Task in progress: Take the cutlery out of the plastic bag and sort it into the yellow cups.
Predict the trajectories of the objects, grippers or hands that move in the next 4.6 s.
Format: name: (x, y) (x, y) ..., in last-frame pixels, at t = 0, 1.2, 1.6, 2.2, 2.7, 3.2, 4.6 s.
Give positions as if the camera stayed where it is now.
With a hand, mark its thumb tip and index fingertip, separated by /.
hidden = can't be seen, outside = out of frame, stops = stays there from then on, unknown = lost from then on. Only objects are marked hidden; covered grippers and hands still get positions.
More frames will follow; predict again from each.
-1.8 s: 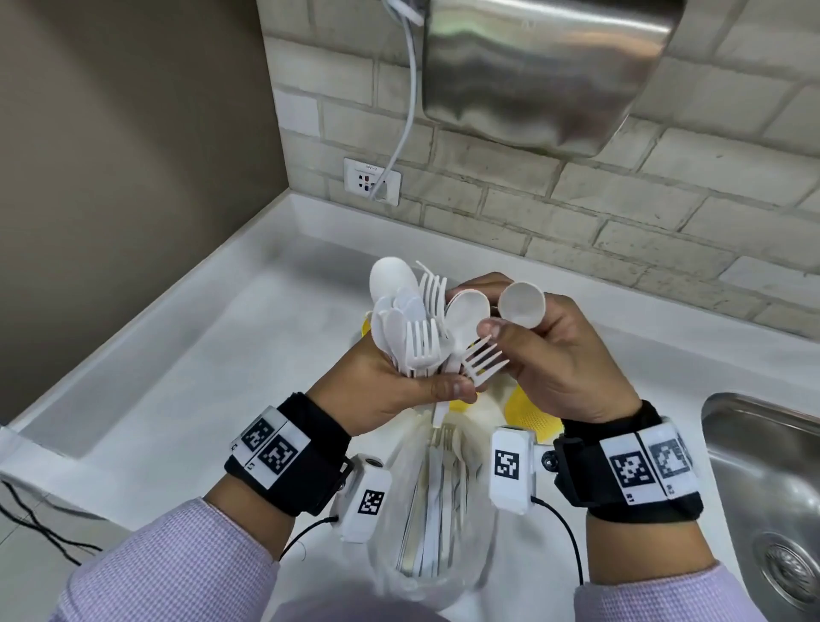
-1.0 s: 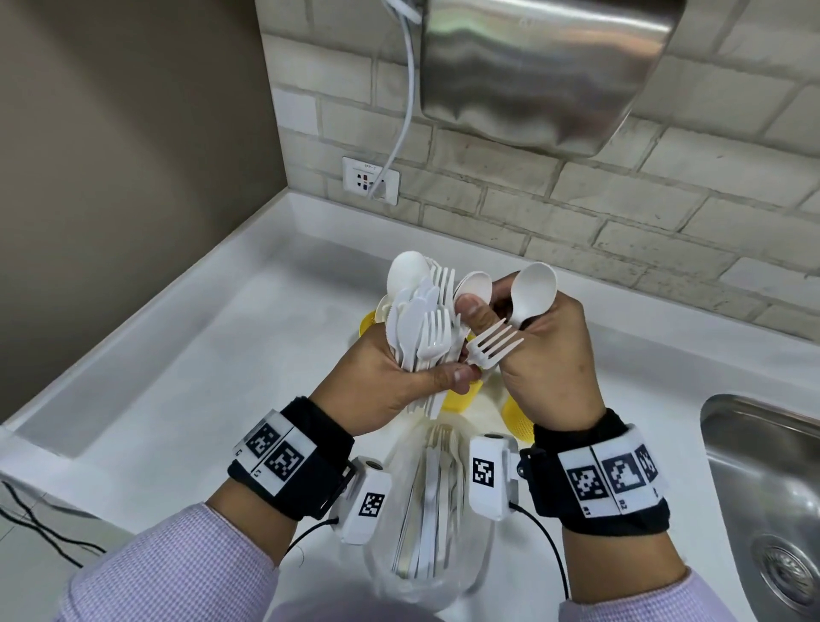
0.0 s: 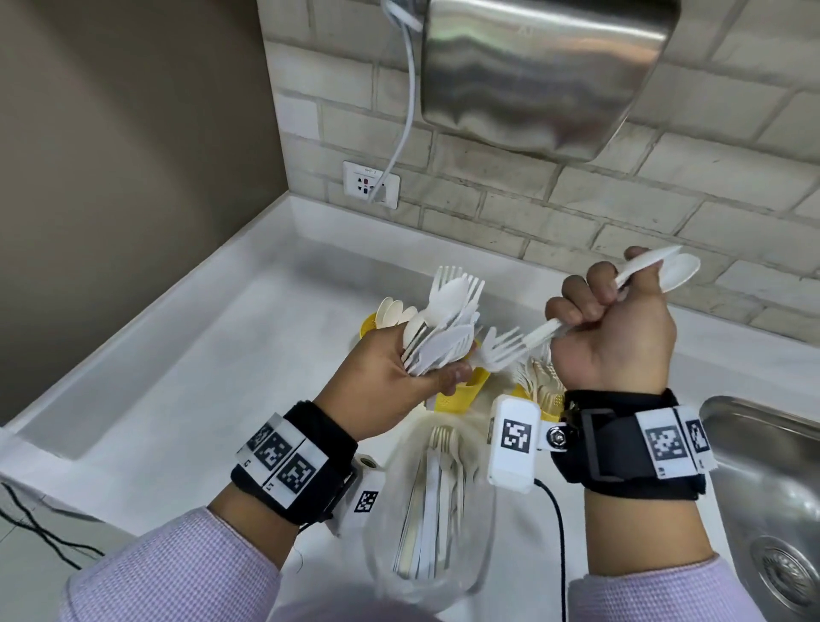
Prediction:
bunch of white plastic cutlery with forks: (442, 331) (437, 310) (438, 309) (433, 308) (367, 291) (371, 289) (385, 310)
bunch of white plastic spoons: (628, 280) (544, 293) (593, 263) (591, 252) (596, 269) (415, 262) (601, 237)
left hand: (465, 365)/(465, 351) (428, 338)/(430, 312) (422, 338)/(424, 314) (418, 341)/(421, 319) (391, 310)/(387, 318) (381, 317)/(392, 302) (409, 327)/(408, 352)
right hand: (638, 256)/(629, 260) (476, 293)/(490, 286) (539, 249)/(546, 252) (541, 229)/(517, 257) (597, 233)/(587, 242) (374, 267)/(390, 269) (614, 191)/(568, 187)

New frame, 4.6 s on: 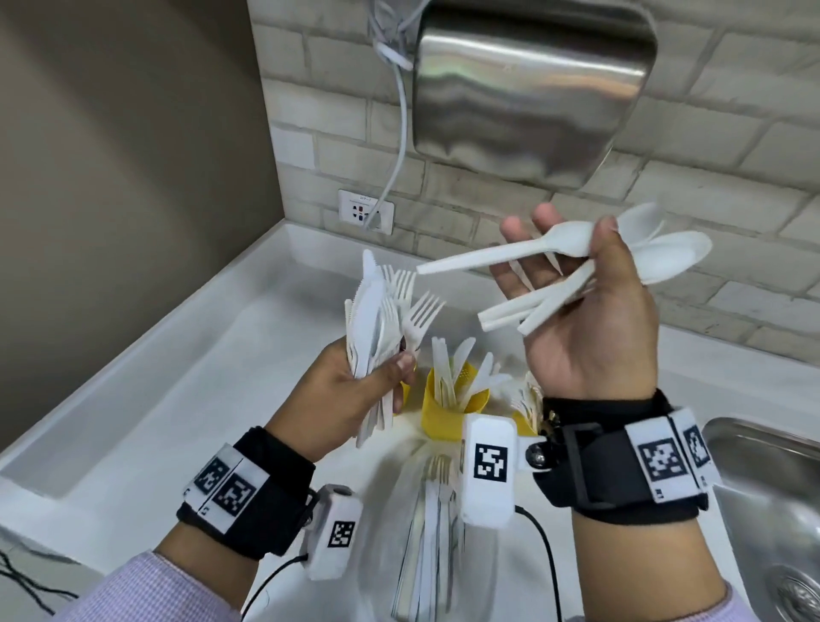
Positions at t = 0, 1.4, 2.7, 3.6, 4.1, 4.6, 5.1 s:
bunch of white plastic cutlery with forks: (379, 340) (316, 335) (341, 332) (391, 362) (403, 391) (424, 411) (417, 425)
bunch of white plastic spoons: (592, 265) (506, 302) hidden hidden hidden (386, 354) (386, 354)
left hand: (404, 356)/(403, 382) (344, 328)/(360, 331) (366, 334)/(381, 343) (400, 391)/(410, 386) (385, 413)/(388, 398) (400, 446)/(427, 460) (416, 468)/(426, 480)
right hand: (603, 221)/(557, 217) (489, 268)/(464, 309) (373, 330)/(383, 330) (437, 395)/(428, 358) (483, 450)/(473, 420) (452, 443)/(459, 446) (489, 398)/(464, 411)

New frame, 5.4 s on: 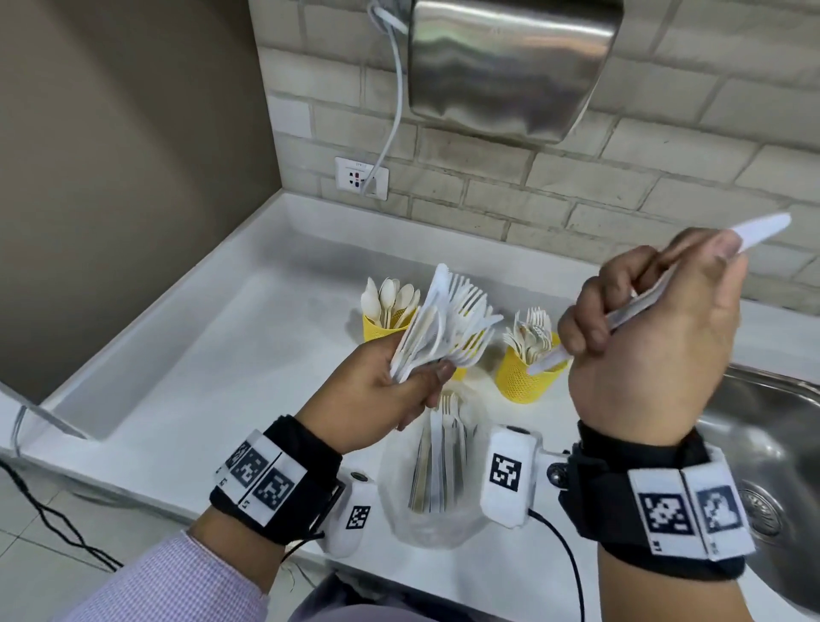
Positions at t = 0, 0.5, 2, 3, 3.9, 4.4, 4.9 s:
bunch of white plastic cutlery with forks: (439, 333) (467, 321) (512, 303) (483, 283) (519, 294) stops
bunch of white plastic knives: (660, 292) (557, 274) (607, 203) (742, 212) (585, 201) (588, 197) (687, 153)
left hand: (445, 364)/(439, 385) (483, 353)/(472, 380) (518, 328)/(516, 338) (509, 288)/(519, 301) (541, 313)/(548, 327) (543, 316)/(539, 328) (544, 314)/(539, 330)
right hand: (715, 236)/(662, 264) (509, 279)/(511, 274) (571, 204)/(570, 230) (684, 175)/(695, 240) (557, 234)/(552, 245) (561, 220)/(552, 242) (643, 159)/(635, 185)

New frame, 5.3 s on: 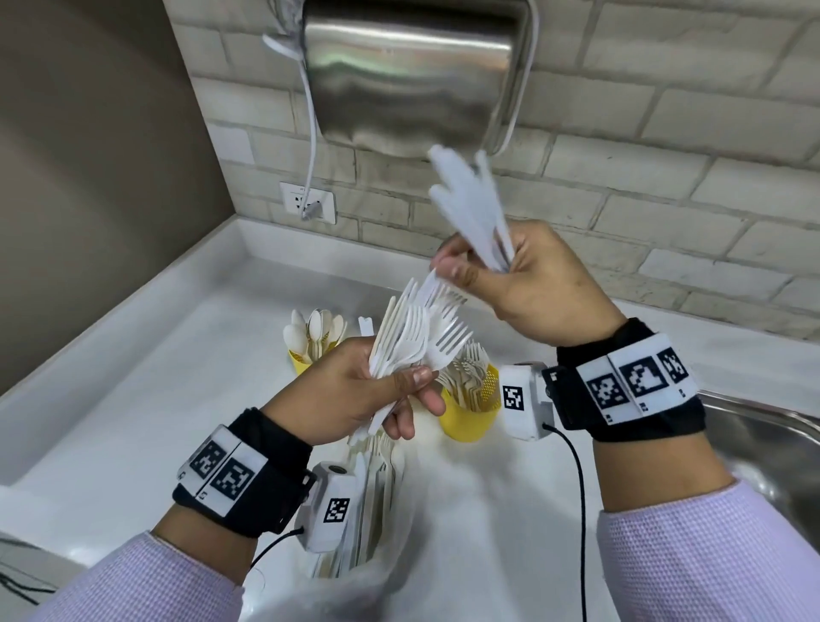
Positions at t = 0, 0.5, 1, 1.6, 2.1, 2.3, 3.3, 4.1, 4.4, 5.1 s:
bunch of white plastic cutlery with forks: (410, 344) (413, 344) (381, 335) (388, 314) (367, 310) (367, 308) (366, 295) (375, 290) (381, 294) (373, 338)
bunch of white plastic knives: (482, 226) (500, 206) (502, 280) (456, 234) (423, 227) (404, 235) (576, 217) (429, 262) (475, 261) (494, 287)
left hand: (423, 368)/(429, 389) (428, 368)/(430, 391) (413, 346)/(423, 359) (399, 335)/(403, 343) (363, 341)/(367, 338) (357, 343)/(362, 336) (356, 329)/(350, 326) (355, 335)/(353, 312) (363, 340)/(361, 321) (398, 339)/(419, 340)
right hand: (444, 266)/(443, 274) (465, 234)/(467, 254) (420, 275)/(439, 334) (399, 266)/(402, 274) (398, 265)/(399, 290) (380, 262)/(403, 302) (527, 194)/(494, 242) (400, 279)/(404, 296) (433, 277)/(424, 296) (429, 277)/(428, 326)

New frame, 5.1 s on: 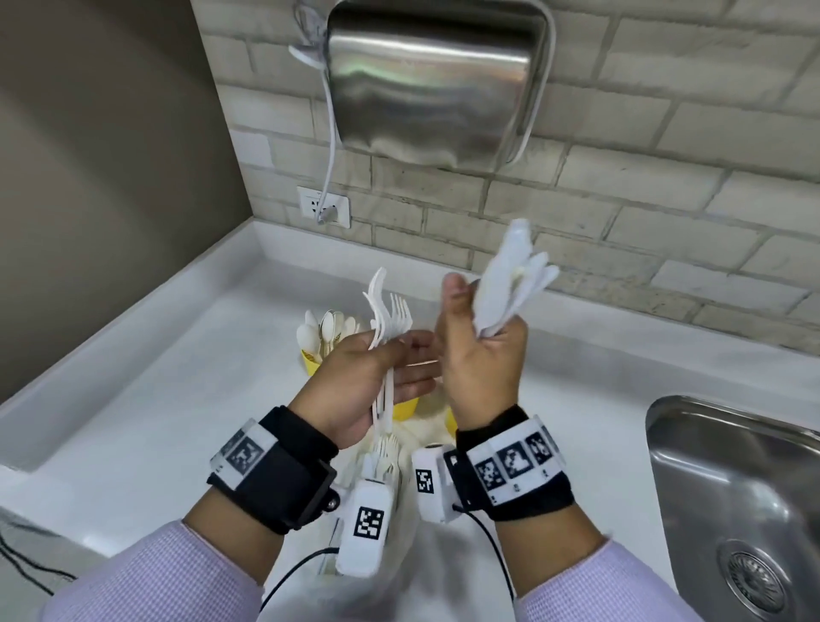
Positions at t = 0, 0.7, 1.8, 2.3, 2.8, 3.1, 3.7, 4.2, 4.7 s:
bunch of white plastic cutlery with forks: (386, 340) (426, 318) (416, 312) (408, 318) (420, 297) (408, 300) (331, 326) (325, 326) (426, 326)
bunch of white plastic knives: (506, 292) (487, 276) (415, 270) (444, 270) (462, 226) (487, 224) (488, 303) (389, 342) hidden
left hand: (410, 342)/(430, 343) (423, 340)/(423, 334) (406, 341)/(403, 331) (421, 339)/(409, 342) (439, 329)/(428, 327) (420, 327)/(388, 337) (360, 340)/(363, 344) (356, 343)/(355, 343) (427, 361)/(419, 366)
right hand: (443, 281)/(441, 329) (435, 289)/(447, 320) (390, 292)/(417, 305) (389, 310)/(413, 298) (430, 276)/(455, 289) (423, 270)/(441, 247) (451, 297)/(446, 325) (375, 334)/(391, 320) (400, 303)/(401, 315)

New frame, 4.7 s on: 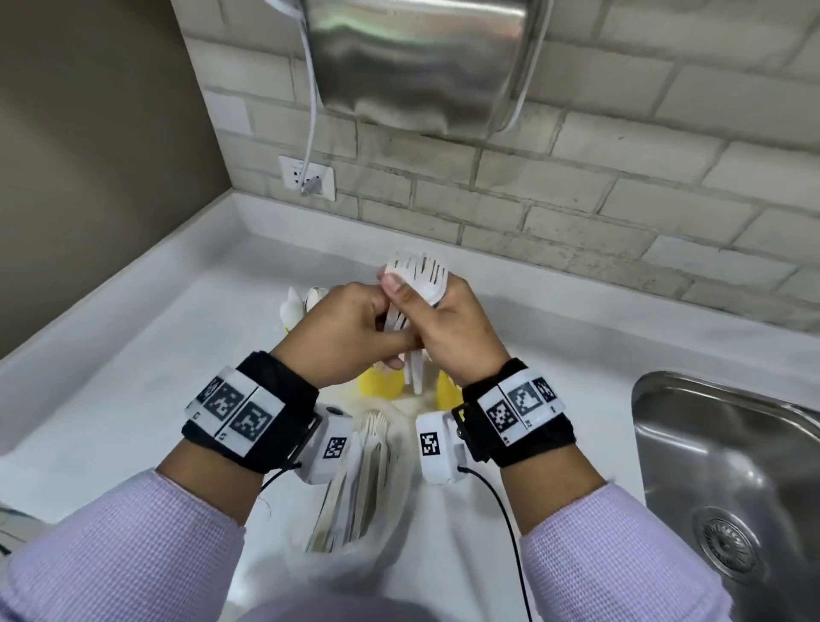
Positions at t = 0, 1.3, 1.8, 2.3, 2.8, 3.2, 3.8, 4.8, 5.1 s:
bunch of white plastic cutlery with forks: (414, 301) (475, 334) (467, 342) (460, 350) stops
pile of mixed white and cream plastic cutlery: (354, 487) (354, 487) (354, 487) (354, 487) (354, 487) (354, 487) (354, 487) (309, 502) (317, 500)
clear plastic bag: (354, 503) (354, 503) (354, 503) (354, 503) (354, 503) (354, 503) (349, 500) (318, 520) (325, 521)
left hand: (415, 338)/(406, 343) (454, 406)/(459, 387) (434, 386)/(438, 374) (373, 379)/(375, 362) (382, 368)/(382, 363) (349, 389)/(346, 387) (344, 490)/(327, 490) (333, 477)/(305, 489) (338, 487)/(313, 489)
right hand: (386, 278)/(388, 291) (462, 318)/(475, 308) (448, 346)/(449, 329) (453, 397)/(491, 336) (446, 386)/(472, 341) (452, 374)/(493, 327) (377, 509)/(374, 519) (384, 495)/(392, 486) (379, 490)/(394, 485)

